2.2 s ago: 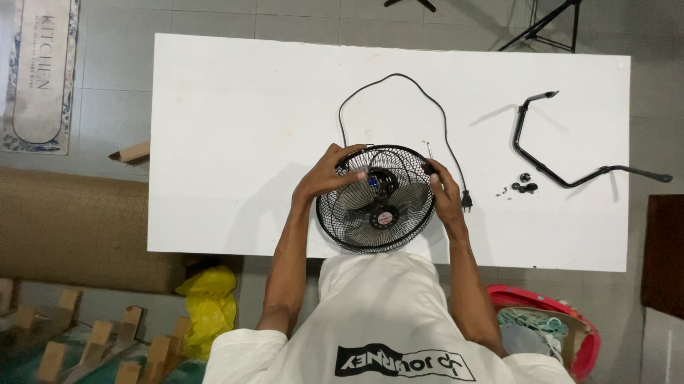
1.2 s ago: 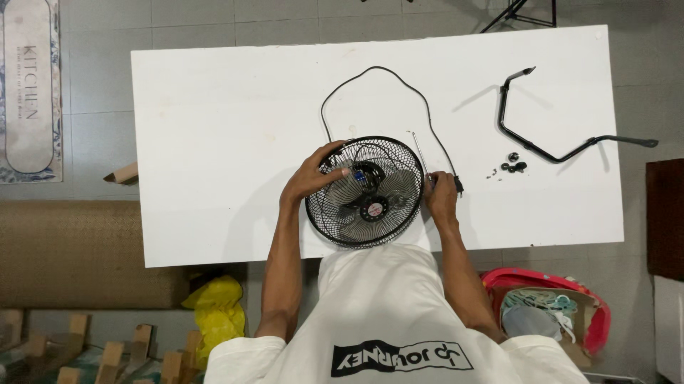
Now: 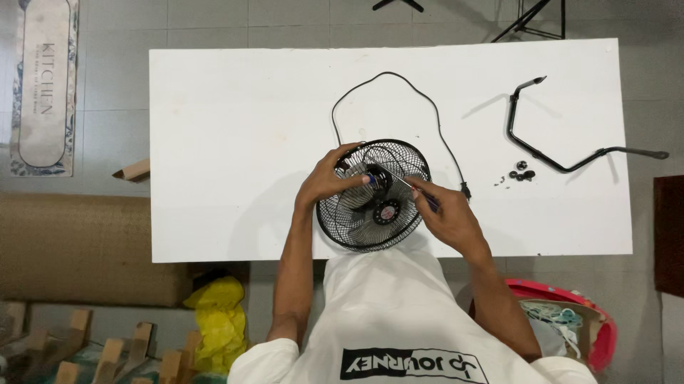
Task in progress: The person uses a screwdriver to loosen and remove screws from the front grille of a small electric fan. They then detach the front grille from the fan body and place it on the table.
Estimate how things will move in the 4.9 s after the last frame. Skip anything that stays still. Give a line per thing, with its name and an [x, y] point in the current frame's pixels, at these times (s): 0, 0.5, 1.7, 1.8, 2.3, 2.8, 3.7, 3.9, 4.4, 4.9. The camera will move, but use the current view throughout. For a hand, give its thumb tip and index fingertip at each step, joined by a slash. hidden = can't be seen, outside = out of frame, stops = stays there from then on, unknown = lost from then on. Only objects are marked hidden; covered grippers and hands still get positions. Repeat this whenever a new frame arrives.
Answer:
right hand: [414, 190]/[407, 174] [408, 184]/[402, 173] [416, 185]/[407, 175] [415, 184]/[406, 175] [426, 177]/[404, 167] [412, 192]/[400, 170] [406, 200]/[407, 189] [407, 187]/[406, 173] [417, 176]/[429, 201] [411, 180]/[426, 187]

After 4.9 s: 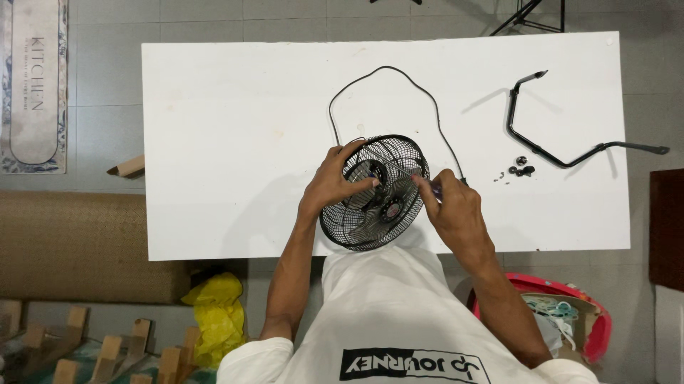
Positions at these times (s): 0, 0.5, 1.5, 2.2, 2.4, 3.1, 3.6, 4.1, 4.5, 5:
right hand: [419, 181]/[434, 188] [420, 187]/[426, 182] [419, 183]/[427, 176] [422, 199]/[412, 192] [408, 207]/[416, 180] [431, 179]/[439, 197] [416, 190]/[429, 186] [408, 196]/[436, 162] [423, 178]/[428, 186] [412, 186]/[421, 179]

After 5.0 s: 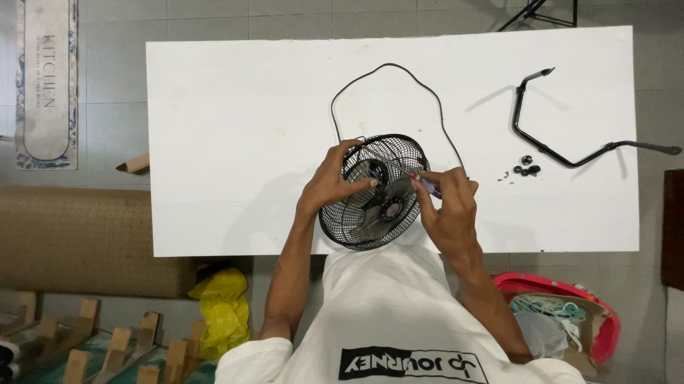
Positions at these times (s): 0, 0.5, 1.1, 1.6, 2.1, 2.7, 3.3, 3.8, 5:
right hand: [413, 184]/[422, 177] [408, 194]/[429, 167] [418, 179]/[421, 174] [413, 189]/[422, 175] [428, 179]/[430, 173] [419, 182]/[434, 180] [408, 197]/[413, 180] [423, 177]/[427, 190] [412, 181]/[428, 158]

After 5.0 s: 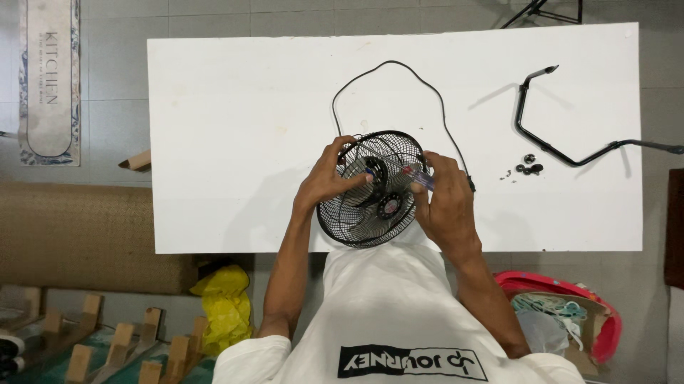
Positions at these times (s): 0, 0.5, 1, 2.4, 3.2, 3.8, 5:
purple-handled screwdriver: [408, 171] [405, 172] [401, 172] [393, 178] [396, 178] [388, 183] [392, 178]
left hand: [372, 182]/[352, 139] [363, 159]/[352, 138] [344, 143]/[346, 143] [351, 145]/[354, 140] stops
right hand: [409, 178]/[425, 154] [414, 172]/[423, 154] [405, 181]/[412, 153] [399, 188]/[402, 163] [402, 182]/[408, 164] [390, 192]/[394, 174] [400, 185]/[403, 161]

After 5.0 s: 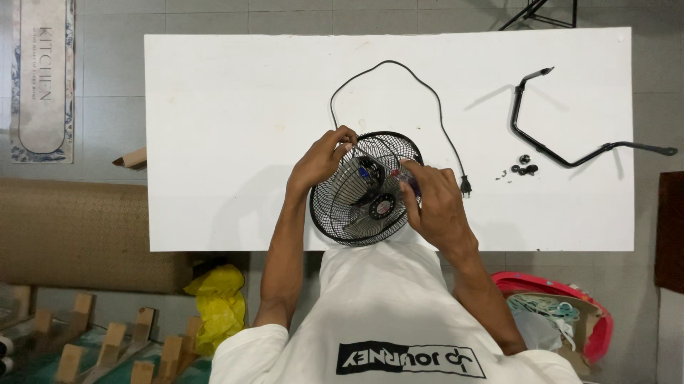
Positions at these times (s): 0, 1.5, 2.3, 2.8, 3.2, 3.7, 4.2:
purple-handled screwdriver: [397, 173] [434, 153] [419, 161] stops
small metal screw: hidden hidden hidden hidden hidden [378, 151] [419, 172]
left hand: [352, 145]/[353, 142] [347, 141]/[345, 141] [339, 137]/[342, 149] [336, 137]/[340, 154] [338, 141]/[341, 152] [331, 138]/[328, 152] [316, 134]/[320, 150]
right hand: [402, 184]/[405, 160] [445, 168]/[446, 158] [422, 174]/[427, 163] [364, 157]/[365, 148] [332, 149]/[335, 144] [383, 151]/[379, 142] [457, 165]/[419, 159]

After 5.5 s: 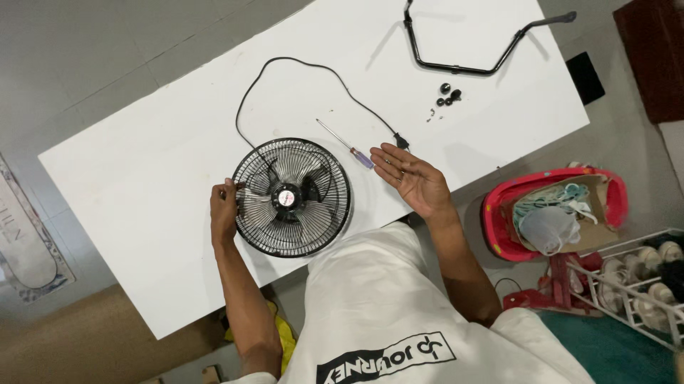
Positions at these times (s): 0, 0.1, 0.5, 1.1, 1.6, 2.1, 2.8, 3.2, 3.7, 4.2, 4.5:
small black electric fan: [291, 197] [293, 198] [297, 202] [292, 202] [287, 202] [278, 202] [261, 210] [261, 206] [270, 204] [274, 196] [283, 192]
small metal screw: [389, 160] [398, 159] [420, 160] [430, 145] hidden hidden hidden hidden hidden hidden hidden
left hand: [228, 178]/[234, 190] [229, 178]/[234, 187] [245, 166]/[226, 164] [297, 150]/[270, 140] [291, 148]/[276, 148] [276, 148]/[266, 139] [245, 157]/[229, 147] [208, 216]/[196, 211] [222, 240]/[223, 233] [216, 241]/[230, 222] [222, 236]/[237, 215]
right hand: [407, 163]/[384, 147] [418, 161]/[393, 146] [429, 165]/[417, 146] [436, 138]/[430, 140] [431, 129]/[430, 127] [419, 129]/[421, 128] [291, 221]/[285, 165] [290, 215]/[289, 158] [294, 212]/[291, 157] [304, 200]/[301, 149] [316, 190]/[317, 143]

